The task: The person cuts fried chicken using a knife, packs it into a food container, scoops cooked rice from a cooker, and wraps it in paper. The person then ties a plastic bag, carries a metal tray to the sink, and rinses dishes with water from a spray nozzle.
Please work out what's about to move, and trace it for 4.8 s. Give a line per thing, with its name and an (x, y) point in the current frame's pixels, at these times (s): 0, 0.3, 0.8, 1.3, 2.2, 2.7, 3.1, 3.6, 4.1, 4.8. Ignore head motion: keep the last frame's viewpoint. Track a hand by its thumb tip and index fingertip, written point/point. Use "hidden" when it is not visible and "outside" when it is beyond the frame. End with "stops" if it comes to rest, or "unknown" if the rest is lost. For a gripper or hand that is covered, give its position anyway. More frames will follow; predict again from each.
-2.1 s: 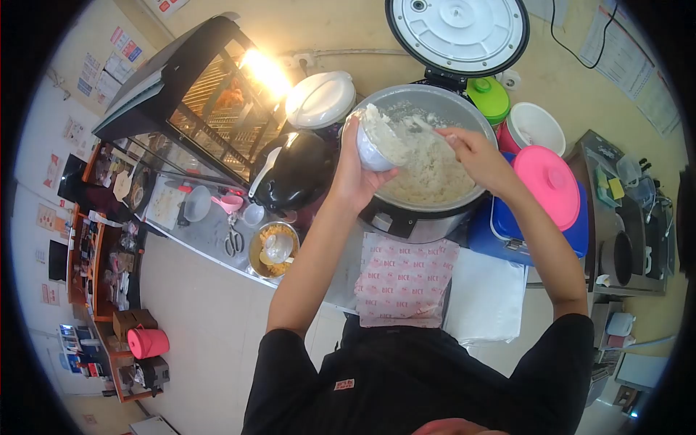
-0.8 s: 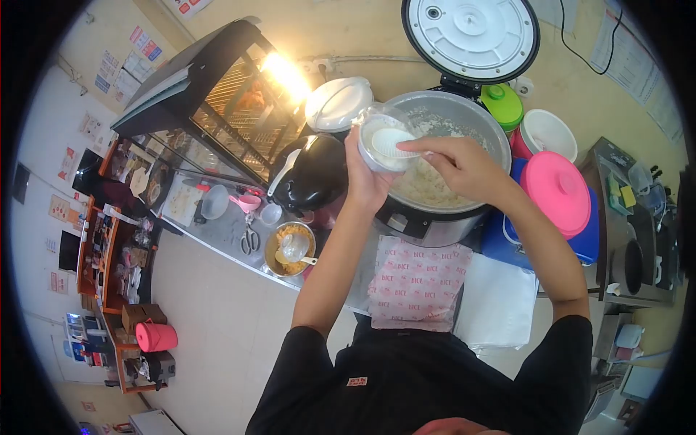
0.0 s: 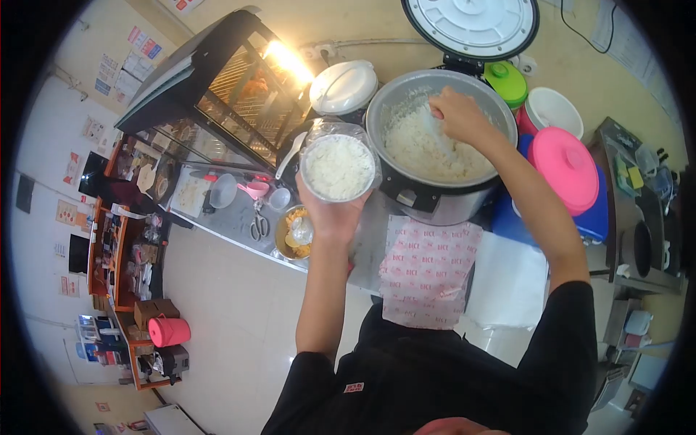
small plastic-lined rice bowl: (338, 167) (349, 214) (417, 278) (441, 284) (526, 299) (510, 280) (505, 278) (477, 276) (432, 260) (432, 260)
portion of cooked rice: (338, 167) (349, 214) (418, 280) (443, 285) (528, 300) hidden hidden hidden hidden (549, 293)
left hand: (303, 162)/(333, 141) (315, 209)/(340, 190) (403, 271)/(425, 261) (431, 284)/(445, 271) (499, 286)/(501, 272) (484, 301)/(485, 277) (482, 302)/(484, 277) (478, 315)/(480, 294) (480, 314)/(483, 296) (482, 317)/(484, 307)
right hand: (449, 119)/(431, 114) (457, 118)/(440, 112) (462, 133)/(455, 126) (455, 126)/(450, 124) (543, 296)/(535, 283) (503, 290)/(505, 277) (503, 293)/(503, 271) (477, 291)/(481, 266) (505, 288)/(514, 268) (559, 307)/(576, 289)

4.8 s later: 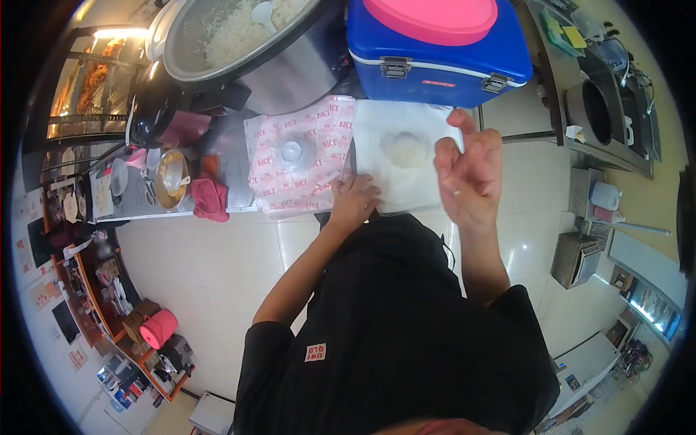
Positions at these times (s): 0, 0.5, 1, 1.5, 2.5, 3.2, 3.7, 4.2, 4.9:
white wrapping paper sheet: (405, 156) (405, 153) (408, 161) (410, 159) (408, 153) (398, 157) (415, 164) (418, 166) (407, 163)
left hand: (378, 204)/(377, 191) (377, 188)/(376, 182) (366, 199)/(376, 192) (385, 178)/(388, 161) (411, 195)/(414, 171) (405, 196)/(409, 172) (398, 184)/(404, 163) (398, 182)/(404, 163) (380, 162)/(382, 151)
right hand: (443, 182)/(466, 148) (429, 189)/(428, 184) (447, 202)/(443, 196) (446, 165)/(444, 170) (416, 119)/(417, 117) (418, 173)/(410, 159) (448, 156)/(440, 146) (453, 162)/(448, 158) (436, 172)/(435, 161)

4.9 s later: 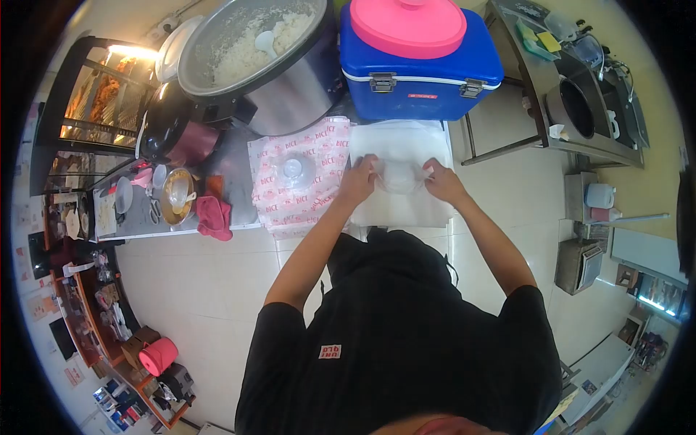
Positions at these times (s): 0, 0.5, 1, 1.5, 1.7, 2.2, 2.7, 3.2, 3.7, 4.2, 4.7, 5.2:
white wrapping paper sheet: (400, 176) (399, 178) (395, 184) (231, 271) (198, 321) (147, 336) (110, 317) (95, 275) (70, 227) (81, 227) stops
small green leaf packet: hidden hidden hidden hidden hidden hidden hidden hidden hidden hidden (63, 179) (66, 222)
left hand: (376, 175)/(376, 165) (379, 177)/(377, 173) (370, 186)/(374, 177) (210, 271)/(226, 255) (183, 309)/(193, 303) (144, 341)/(148, 333) (112, 324)/(116, 318) (110, 340)/(113, 333) (105, 316)/(110, 313) (113, 299)/(115, 299) (98, 290)/(101, 290) (111, 296)/(114, 297)
right hand: (428, 181)/(426, 171) (416, 181)/(421, 178) (416, 184)/(420, 178) (238, 270)/(231, 267) (200, 328)/(196, 325) (140, 329)/(137, 327) (108, 323)/(107, 316) (91, 272)/(93, 271) (71, 230)/(70, 222) (57, 213)/(58, 212) (60, 177)/(60, 174) (65, 220)/(65, 219)

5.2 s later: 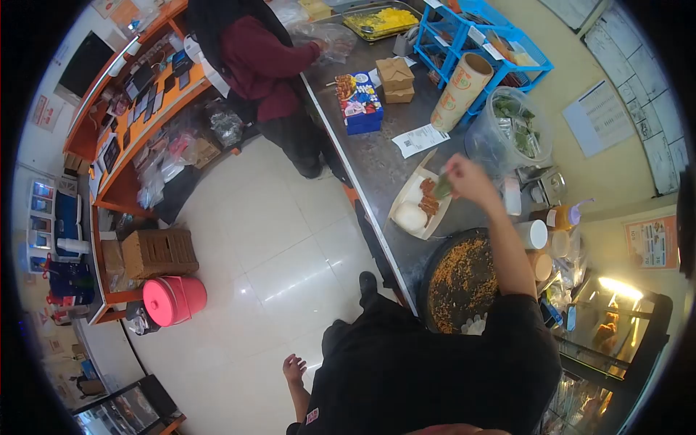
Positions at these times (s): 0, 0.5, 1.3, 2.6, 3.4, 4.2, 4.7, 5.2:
left hand: (295, 356)/(294, 354) (286, 351)/(289, 349) (323, 308)/(353, 295) outside outside outside outside outside
right hand: (449, 176)/(448, 174) (446, 120)/(432, 115) (323, 343)/(320, 325) outside unknown

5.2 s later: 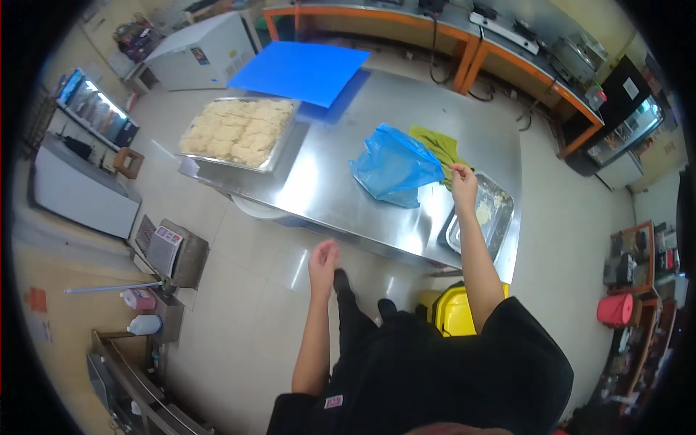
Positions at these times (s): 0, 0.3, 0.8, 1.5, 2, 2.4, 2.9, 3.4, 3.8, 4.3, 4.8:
blue plastic bag: (396, 165) (396, 166) (388, 161) (381, 168) (386, 165) (395, 172) (411, 171) (409, 175) (410, 182) (411, 188) (408, 188)
left hand: (336, 248)/(333, 240) (367, 155)/(357, 139) (370, 150)/(370, 155) (385, 177)/(383, 157) (392, 173)/(391, 154) (392, 172)/(397, 161) (400, 181)/(414, 175) (411, 185)/(416, 175) (407, 183)/(413, 175) (415, 186)/(413, 171) (410, 184)/(413, 178)
right hand: (452, 173)/(449, 169) (425, 198)/(431, 192) (426, 148)/(425, 142) (355, 166)/(354, 166) (378, 162)/(377, 154) (412, 151)/(409, 143) (431, 173)/(428, 170) (437, 180)/(435, 179) (439, 186)/(437, 187) (424, 159)/(422, 160) (428, 170)/(429, 171)

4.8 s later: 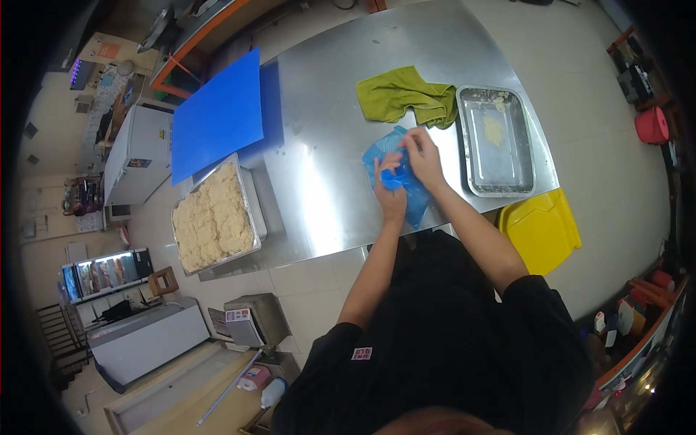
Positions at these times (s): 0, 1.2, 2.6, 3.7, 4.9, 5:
left hand: (397, 171)/(396, 162) (382, 178)/(374, 177) (393, 188)/(391, 186) (386, 200)/(386, 195) (388, 190)/(389, 186) (388, 190)/(389, 186)
right hand: (406, 140)/(408, 139) (400, 184)/(401, 179) (400, 188)/(401, 184) (393, 173)/(386, 171) (400, 194)/(393, 190) (398, 195)/(392, 191)

